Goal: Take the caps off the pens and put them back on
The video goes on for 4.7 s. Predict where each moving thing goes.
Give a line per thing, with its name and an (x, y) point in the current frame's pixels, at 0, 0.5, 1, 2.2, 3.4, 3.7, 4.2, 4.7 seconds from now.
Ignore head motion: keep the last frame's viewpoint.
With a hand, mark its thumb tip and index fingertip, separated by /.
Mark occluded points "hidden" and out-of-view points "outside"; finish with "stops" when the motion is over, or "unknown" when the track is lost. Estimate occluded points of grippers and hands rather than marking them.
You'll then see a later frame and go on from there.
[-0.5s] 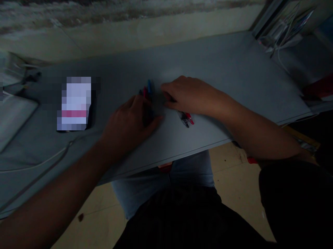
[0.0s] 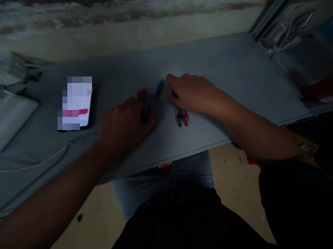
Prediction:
blue capped pen: (153, 102) (142, 69) (161, 89) (149, 96) (155, 88) (155, 89) (151, 102) (149, 102)
left hand: (151, 114)/(143, 117) (132, 90)/(134, 104) (151, 106)/(145, 109) (145, 106)/(147, 109) (145, 104)/(152, 111) (145, 106)/(152, 112) (147, 109)/(154, 112) (144, 103)/(151, 117)
right hand: (174, 98)/(170, 87) (140, 73)/(160, 92) (131, 61)/(169, 87) (138, 72)/(177, 95) (159, 71)/(161, 65) (162, 61)/(163, 66) (153, 85)/(179, 97) (161, 89)/(174, 101)

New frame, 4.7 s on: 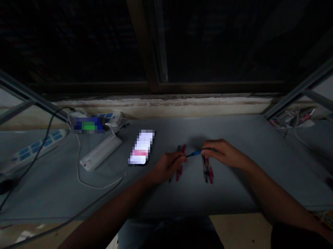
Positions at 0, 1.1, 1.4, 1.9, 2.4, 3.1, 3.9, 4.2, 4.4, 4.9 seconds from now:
blue capped pen: (188, 156) (186, 151) (186, 152) (186, 151) (188, 154) (194, 163) stops
left hand: (186, 157)/(185, 165) (182, 154)/(180, 157) (181, 154)/(180, 156) (181, 152)/(178, 158) (181, 157)/(182, 153) (199, 190)/(190, 186) (199, 192)/(192, 190) (198, 193)/(192, 191) (198, 192)/(193, 192) (199, 193)/(194, 192)
right hand: (199, 152)/(205, 159) (196, 149)/(198, 150) (196, 145)/(202, 152) (196, 153)/(194, 153) (198, 155)/(201, 158) (192, 150)/(203, 155) (192, 151)/(201, 156) stops

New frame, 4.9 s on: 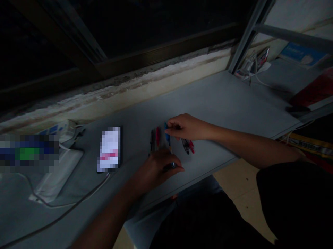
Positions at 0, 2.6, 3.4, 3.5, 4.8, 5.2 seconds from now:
blue capped pen: (170, 145) (179, 142) stops
red capped pen: (159, 143) (167, 139) (160, 138) (162, 138) (169, 140) (166, 136)
left hand: (184, 169)/(180, 171) (156, 143)/(158, 153) (154, 138)/(158, 147) (156, 139)/(159, 147) (162, 145)/(164, 151) (161, 148)/(163, 135)
right hand: (164, 133)/(174, 134) (164, 136)/(176, 132) (166, 129)/(164, 124) (165, 130)/(167, 127) (170, 134)/(171, 131) (165, 126)/(161, 121)

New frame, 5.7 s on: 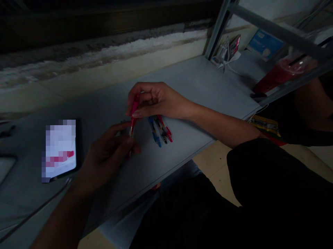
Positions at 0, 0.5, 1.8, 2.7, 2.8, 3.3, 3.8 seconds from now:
red capped pen: (133, 127) (132, 129) (129, 131) (145, 141) (145, 141) stops
left hand: (134, 138)/(133, 126) (131, 134)/(133, 133) (128, 135)/(130, 127) (158, 167)/(153, 157) (158, 166)/(153, 157) (158, 164)/(152, 156) (157, 163)/(153, 155)
right hand: (131, 115)/(130, 104) (128, 118)/(141, 118) (131, 112)/(154, 117) (131, 117)/(152, 120) (131, 118)/(152, 120) (133, 118)/(152, 120) (135, 117)/(154, 123)

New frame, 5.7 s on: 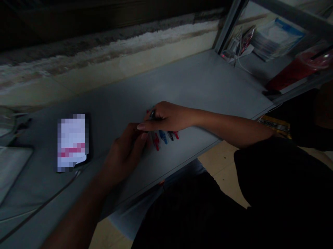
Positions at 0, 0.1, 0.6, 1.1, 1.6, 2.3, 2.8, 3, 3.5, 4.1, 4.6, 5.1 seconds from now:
black capped pen: (143, 129) (143, 127) (146, 128) (138, 123) (139, 124) (142, 130) (143, 129) (141, 128) (141, 126) (141, 129) (139, 129) (138, 126)
left hand: (145, 135)/(145, 136) (147, 137)/(145, 135) (141, 135)/(143, 145) (134, 130)/(138, 135) (133, 128)/(136, 136) (138, 131)/(140, 139) (142, 134)/(142, 145) (140, 137)/(141, 140) (141, 139)/(142, 142) (142, 137)/(143, 137) (141, 133)/(139, 134) (138, 132)/(135, 131)
right hand: (131, 132)/(155, 137) (131, 127)/(156, 132) (135, 131)/(164, 132) (142, 118)/(143, 114) (144, 116)/(147, 118) (153, 118)/(152, 124) (154, 117)/(147, 123) (148, 120)/(142, 118) (142, 110)/(142, 109) (143, 117)/(142, 115) (137, 120)/(150, 120) (141, 120)/(151, 120)

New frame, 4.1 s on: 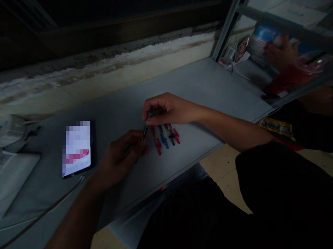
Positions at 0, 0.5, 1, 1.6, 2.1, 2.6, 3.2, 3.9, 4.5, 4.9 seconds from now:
black capped pen: (144, 136) (142, 135) (140, 132) (138, 133) (142, 131) (143, 132) (155, 143) (157, 140) stops
left hand: (145, 143)/(146, 143) (144, 139)/(142, 139) (141, 138)/(138, 137) (141, 136)/(140, 137) (141, 136)/(142, 146) (144, 140)/(144, 131) (165, 165)/(165, 159) (162, 162)/(165, 157) stops
right hand: (145, 123)/(145, 122) (140, 126)/(152, 126) (144, 126)/(153, 126) (146, 128)/(150, 127) (146, 121)/(145, 119) (136, 113)/(161, 120) (134, 119)/(157, 124) (137, 118)/(159, 122) (142, 119)/(159, 122) (141, 119)/(159, 123)

